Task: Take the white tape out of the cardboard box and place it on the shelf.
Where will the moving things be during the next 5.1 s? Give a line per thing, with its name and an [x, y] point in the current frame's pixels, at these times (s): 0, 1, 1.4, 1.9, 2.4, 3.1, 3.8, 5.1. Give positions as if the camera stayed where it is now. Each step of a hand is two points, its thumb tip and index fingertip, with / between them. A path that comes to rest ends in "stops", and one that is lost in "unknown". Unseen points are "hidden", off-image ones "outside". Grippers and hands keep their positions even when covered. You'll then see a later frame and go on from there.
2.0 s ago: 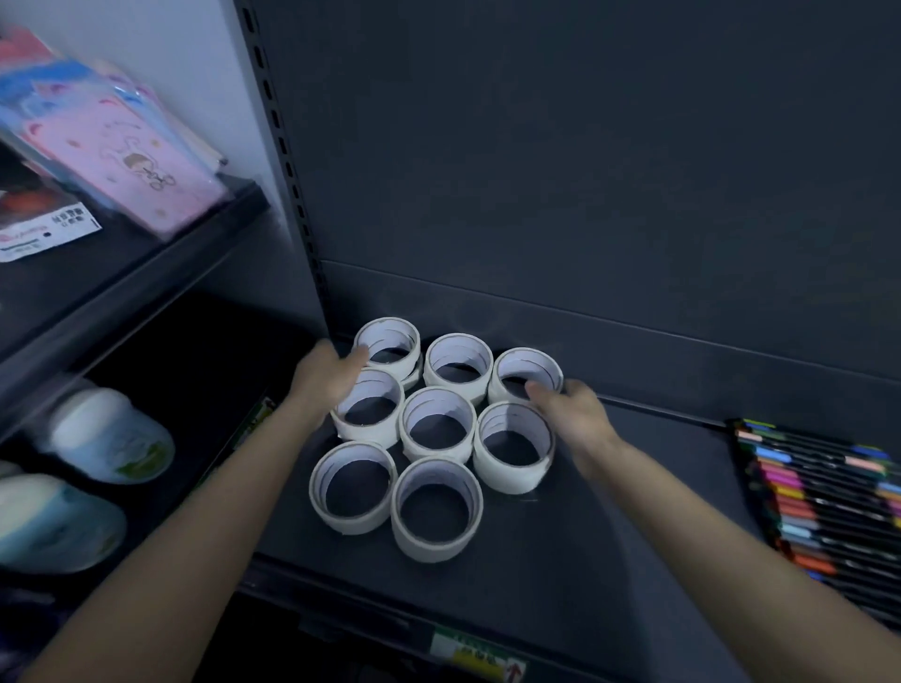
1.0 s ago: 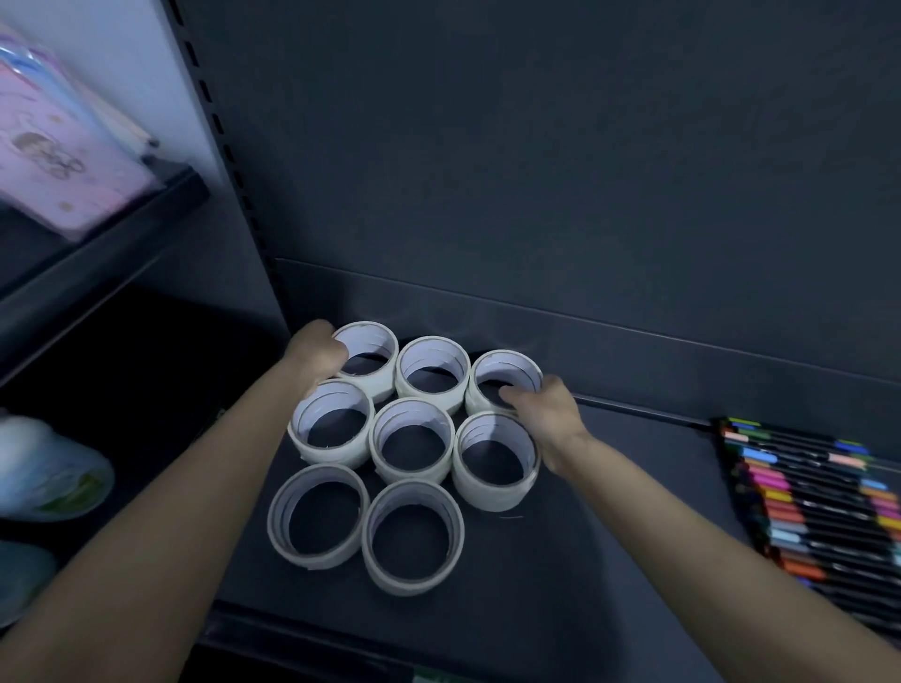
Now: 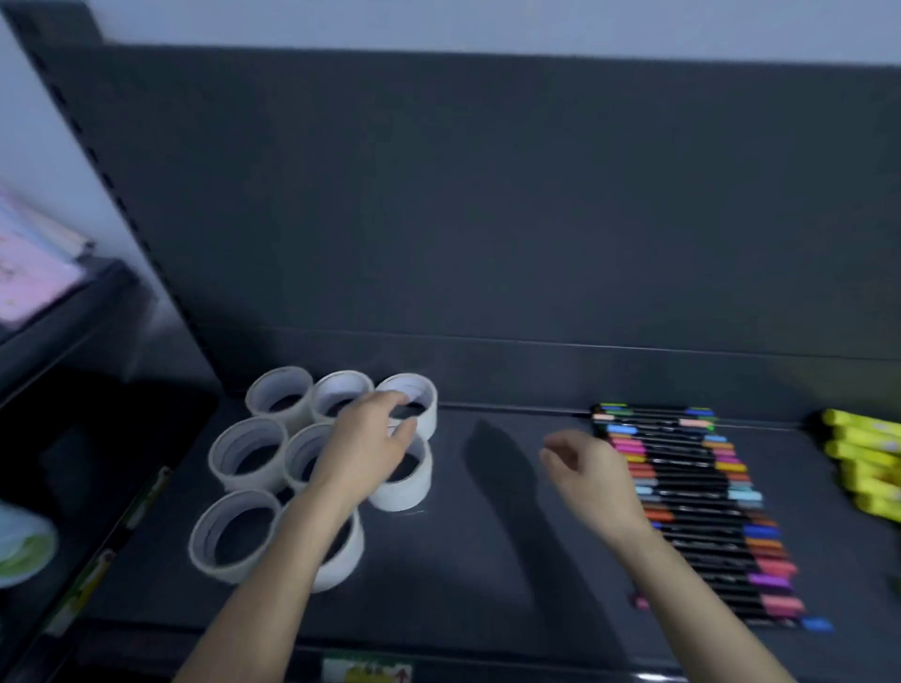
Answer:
bunch of yellow glue sticks: [869, 462] [869, 462] [859, 526] [847, 556] [855, 555] [843, 552] [843, 552] [873, 524]
left hand: [410, 413]/[409, 400] outside outside/[888, 434] outside/[869, 427] outside/[864, 409] outside/[852, 419] outside/[858, 417] outside
right hand: [546, 452]/[542, 452] outside outside outside outside outside outside outside

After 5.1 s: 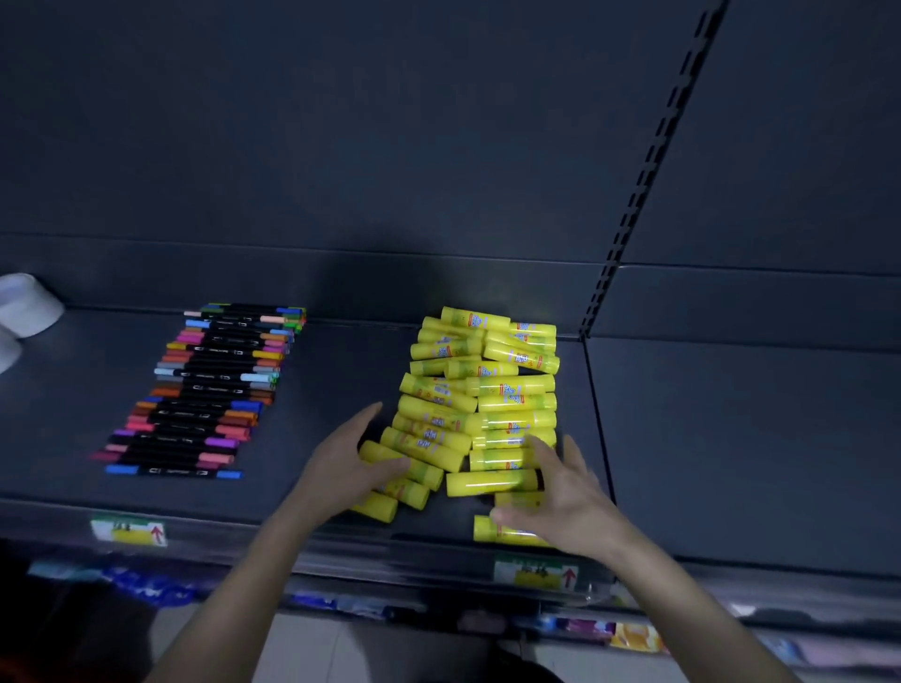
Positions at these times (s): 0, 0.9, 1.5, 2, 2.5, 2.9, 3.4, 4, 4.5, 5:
bunch of yellow glue sticks: [472, 415] [471, 430] [473, 430] stops
yellow glue stick: [521, 358] [521, 358] [521, 358] [514, 352] [514, 350] [525, 355] [544, 345] [523, 344] [513, 341] [513, 341]
left hand: [409, 457]/[378, 396] [434, 491]/[426, 463] [418, 404]/[394, 383] [435, 355]/[423, 341] [460, 364]/[460, 352] [474, 351]/[484, 350] [497, 374]/[495, 352] [469, 337]/[434, 303] [456, 332]/[434, 305] [432, 329]/[436, 314]
right hand: [488, 510]/[525, 425] [498, 509]/[528, 468] [514, 411]/[538, 416] [525, 361]/[531, 363] [533, 350]/[532, 355] [544, 352]/[544, 360] [576, 339]/[579, 334] [550, 329]/[563, 327] [499, 339]/[516, 320] [525, 356]/[520, 336]

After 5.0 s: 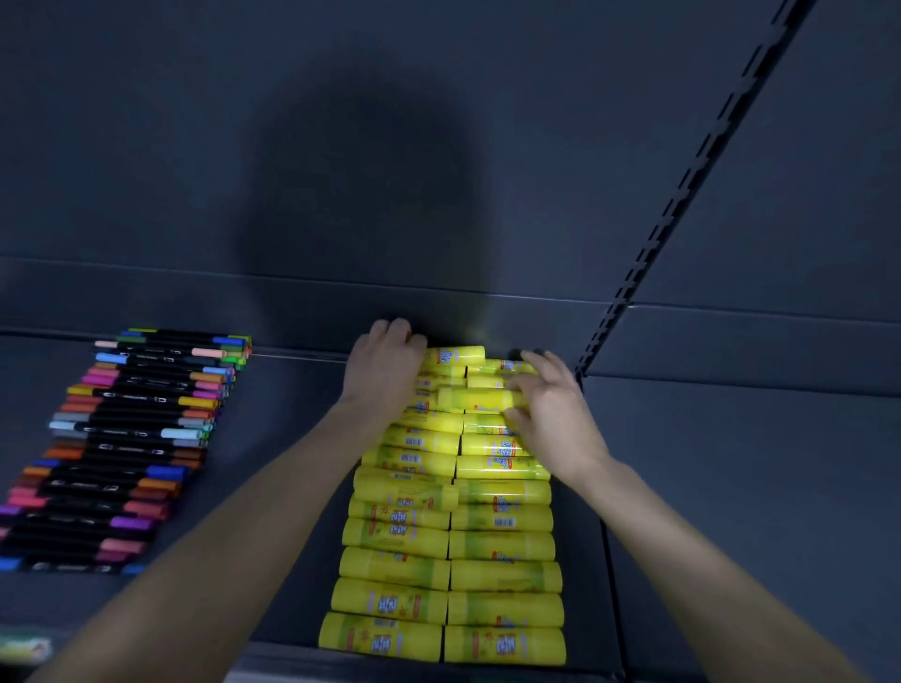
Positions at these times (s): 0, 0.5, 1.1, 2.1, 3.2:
left hand: [402, 368]/[407, 349] [374, 363]/[372, 349] [409, 528]/[419, 481] [425, 383]/[381, 335] [407, 629]/[372, 495]
right hand: [511, 407]/[506, 380] [514, 394]/[541, 356] [504, 403]/[532, 370] [512, 381]/[547, 362] [512, 547]/[545, 502]

